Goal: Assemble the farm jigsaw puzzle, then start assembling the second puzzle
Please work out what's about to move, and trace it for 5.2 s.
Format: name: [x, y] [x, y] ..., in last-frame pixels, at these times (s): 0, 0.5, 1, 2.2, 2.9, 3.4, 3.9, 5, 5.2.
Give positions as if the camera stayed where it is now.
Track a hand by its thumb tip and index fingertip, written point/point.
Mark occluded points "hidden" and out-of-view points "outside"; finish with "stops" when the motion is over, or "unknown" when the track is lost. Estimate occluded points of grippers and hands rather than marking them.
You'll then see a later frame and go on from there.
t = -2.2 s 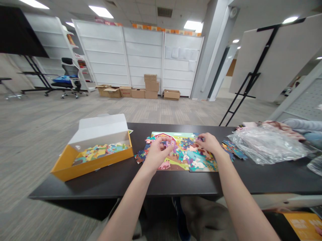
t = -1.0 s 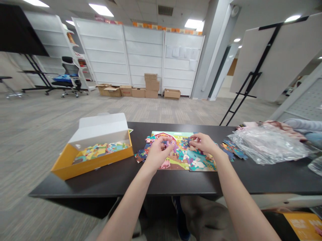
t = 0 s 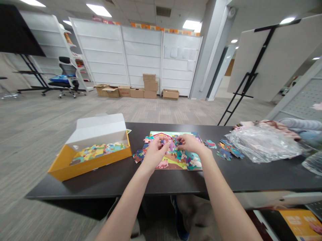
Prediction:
pink and purple puzzle piece: [170, 145] [168, 145] [172, 140] [192, 139] stops
left hand: [173, 143]/[169, 141] [169, 142]/[167, 140] [169, 141]/[167, 136] [170, 146]/[167, 138] [169, 146]/[168, 139] [169, 146]/[169, 140] [169, 147]/[170, 142] [156, 141]/[156, 138] [144, 141]/[143, 137]
right hand: [178, 148]/[176, 141] [179, 143]/[178, 140] [176, 140]/[175, 139] [195, 138]/[195, 136] [198, 140]/[194, 139] [198, 141]/[195, 141] [197, 141]/[193, 139] [198, 142]/[195, 139] [201, 137]/[197, 132]

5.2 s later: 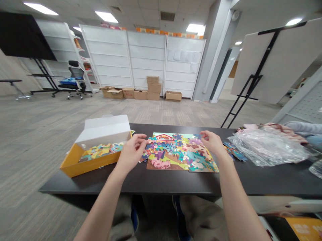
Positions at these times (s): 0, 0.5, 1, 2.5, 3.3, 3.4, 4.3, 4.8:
left hand: [147, 142]/[146, 138] [143, 161]/[145, 151] [153, 163]/[152, 150] [176, 147]/[176, 135] [186, 168]/[186, 160] [186, 168]/[186, 162] stops
right hand: [203, 139]/[199, 134] [198, 136]/[195, 133] [195, 137]/[192, 135] [193, 141]/[192, 141] [213, 152]/[210, 149] [214, 154]/[210, 150] [207, 160]/[205, 158] [239, 140]/[237, 140]

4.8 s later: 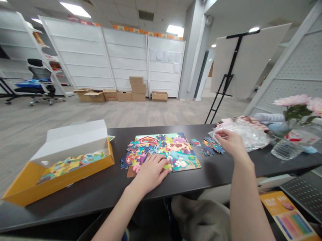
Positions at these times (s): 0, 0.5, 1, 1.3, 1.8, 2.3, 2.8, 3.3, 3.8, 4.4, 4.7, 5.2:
blue and green puzzle piece: [218, 149] [197, 145] [216, 171] stops
navy blue puzzle piece: hidden hidden hidden [208, 149] [210, 150] [210, 149] [216, 155] [209, 156] [203, 160] stops
blue and teal puzzle piece: hidden hidden hidden hidden hidden hidden hidden hidden [218, 149] [210, 150] [206, 154] [202, 154]
right hand: [216, 135]/[215, 135] [195, 142]/[198, 141] [203, 143]/[204, 142] [207, 152]/[207, 147] [208, 154]/[207, 148] [207, 154]/[208, 149] [213, 159]/[219, 163] [207, 159]/[207, 156] [224, 148]/[225, 148] [214, 155]/[215, 152] [210, 157]/[208, 153] [206, 156]/[204, 150]

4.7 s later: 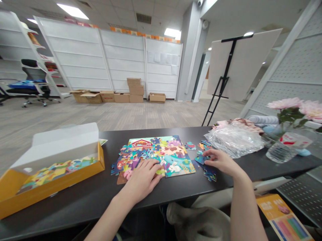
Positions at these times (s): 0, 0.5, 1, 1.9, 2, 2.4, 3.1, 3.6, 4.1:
blue and teal puzzle piece: [201, 158] [196, 158] [187, 160] [156, 165] [154, 165] [149, 166] [91, 189] [89, 191] [87, 192]
left hand: [161, 175]/[163, 169] [161, 175]/[163, 169] [162, 174]/[163, 170] [152, 160]/[150, 155] [152, 159]/[149, 155] [150, 158]/[148, 153] [89, 179]/[94, 177] [119, 163]/[123, 160] [126, 153]/[126, 151]
right hand: [205, 161]/[203, 157] [200, 161]/[199, 154] [193, 164]/[189, 155] [160, 176]/[160, 165] [158, 172]/[158, 164] [151, 163]/[153, 159] [143, 157]/[145, 156] [146, 148]/[147, 149] [157, 145]/[157, 147]

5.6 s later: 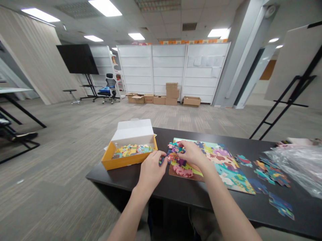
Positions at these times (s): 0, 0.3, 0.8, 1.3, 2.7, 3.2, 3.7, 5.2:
multicolored puzzle piece: [174, 157] [181, 156] [198, 158] [202, 171] [193, 173] stops
left hand: [165, 157]/[166, 157] [180, 153]/[178, 149] [200, 158]/[196, 150] [204, 180]/[209, 166] [193, 180]/[197, 163] [171, 158]/[172, 152] [170, 161]/[170, 154] [173, 157]/[171, 154]
right hand: [179, 153]/[179, 149] [185, 158]/[186, 154] [202, 161]/[199, 154] [208, 164]/[210, 165] [207, 157]/[207, 157] [208, 158]/[208, 158] [205, 157]/[206, 159] [172, 145]/[173, 143]

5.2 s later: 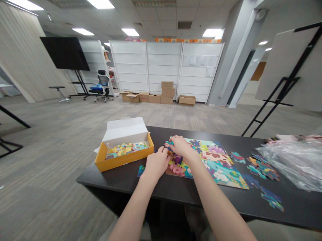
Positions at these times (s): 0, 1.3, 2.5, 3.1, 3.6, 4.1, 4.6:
teal and pink puzzle piece: [170, 143] [189, 143] [223, 155] [221, 157] [221, 159] [221, 158] [216, 157]
left hand: [170, 156]/[167, 152] [187, 149]/[184, 142] [201, 161]/[205, 160] [202, 163]/[207, 161] stops
right hand: [168, 144]/[169, 142] [192, 144]/[190, 140] [226, 152]/[225, 151] [228, 154]/[224, 153] [226, 156]/[224, 157] [228, 154]/[226, 154] [221, 155]/[220, 156]

